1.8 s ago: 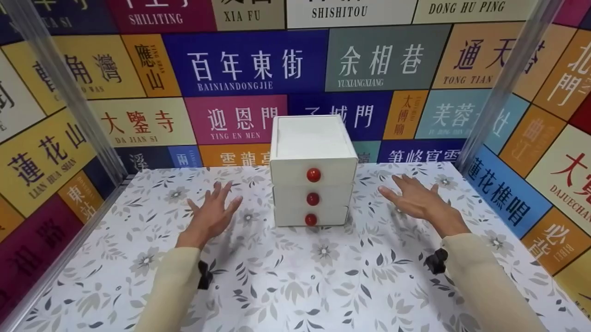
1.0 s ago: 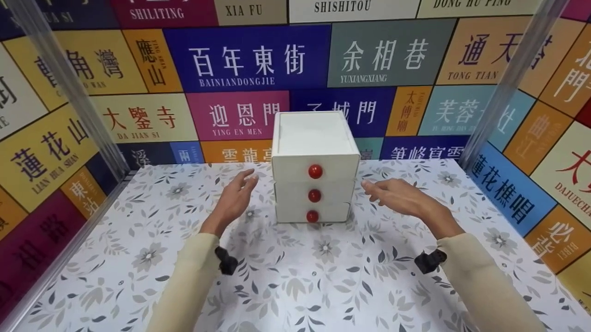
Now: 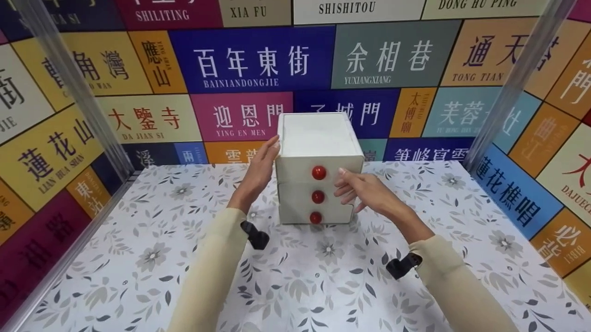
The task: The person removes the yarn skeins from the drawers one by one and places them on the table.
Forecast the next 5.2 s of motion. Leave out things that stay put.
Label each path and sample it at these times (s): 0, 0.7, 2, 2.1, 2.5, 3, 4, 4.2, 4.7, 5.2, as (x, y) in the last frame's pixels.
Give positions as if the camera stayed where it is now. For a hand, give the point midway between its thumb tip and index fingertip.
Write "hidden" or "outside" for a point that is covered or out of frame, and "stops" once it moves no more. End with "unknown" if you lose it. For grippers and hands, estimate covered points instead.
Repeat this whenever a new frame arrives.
white top drawer with red knob: (319, 170) (319, 170) (319, 170) (319, 170) (320, 173) (322, 176) (324, 188) (325, 191) (325, 196) (327, 201)
right hand: (343, 174) (332, 163) (320, 170) (321, 171) (321, 174) (322, 181) (325, 203) (326, 206) (325, 216) (328, 225)

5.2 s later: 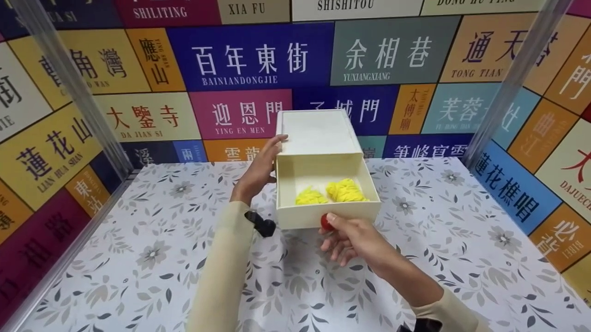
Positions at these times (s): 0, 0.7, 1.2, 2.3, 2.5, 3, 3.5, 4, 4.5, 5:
small yellow yarn skein: (311, 198) (311, 198) (311, 198) (311, 198) (311, 198) (311, 198) (311, 198) (307, 203) (307, 196) (318, 174)
right hand: (328, 221) (328, 226) (329, 229) (323, 200) (316, 193) (303, 188) (303, 197) (307, 203) (307, 196) (319, 171)

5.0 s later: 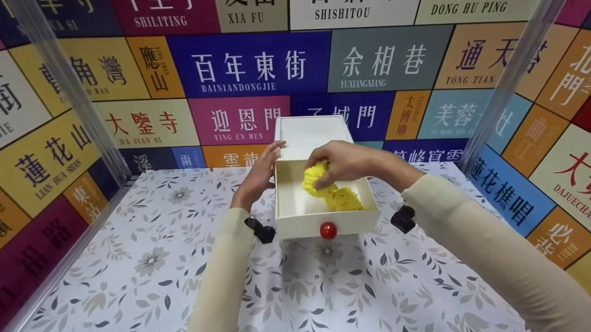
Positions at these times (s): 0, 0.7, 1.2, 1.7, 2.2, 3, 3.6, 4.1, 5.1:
small yellow yarn skein: (318, 179) (359, 147) (384, 152) (390, 173) (394, 192) (391, 207) stops
right hand: (317, 176) (361, 138) (388, 143) (393, 164) (401, 181) (399, 197) (404, 192) (400, 177) (378, 162)

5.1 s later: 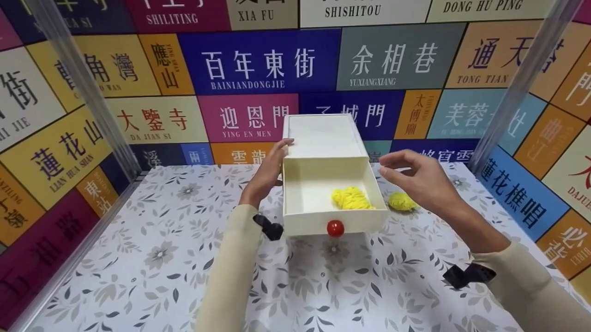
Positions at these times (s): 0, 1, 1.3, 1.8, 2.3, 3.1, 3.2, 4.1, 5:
long yellow yarn skein: (352, 199) (352, 199) (352, 199) (352, 199) (351, 199) (355, 188) (355, 184) (383, 156) (417, 164)
right hand: (386, 161) (353, 180) (345, 189) (342, 193) (349, 198) (351, 179) (353, 173) (385, 140) (419, 153)

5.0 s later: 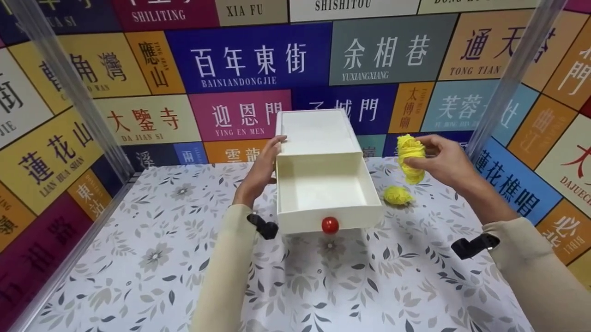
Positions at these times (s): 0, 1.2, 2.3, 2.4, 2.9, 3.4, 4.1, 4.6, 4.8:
long yellow yarn skein: (411, 158) (429, 189) (425, 193) (427, 198) stops
right hand: (413, 147) (439, 182) (435, 184) (434, 178) (414, 163) (403, 161) (377, 211) (358, 226) (351, 226)

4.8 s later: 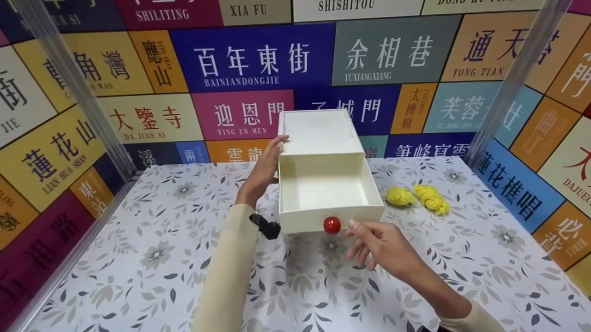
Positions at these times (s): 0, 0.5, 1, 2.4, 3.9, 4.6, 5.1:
white top drawer with red knob: (331, 200) (331, 200) (328, 199) (323, 185) (321, 174) (320, 171) (320, 168)
right hand: (353, 225) (342, 225) (333, 225) (326, 199) (325, 182) (324, 174) (324, 168)

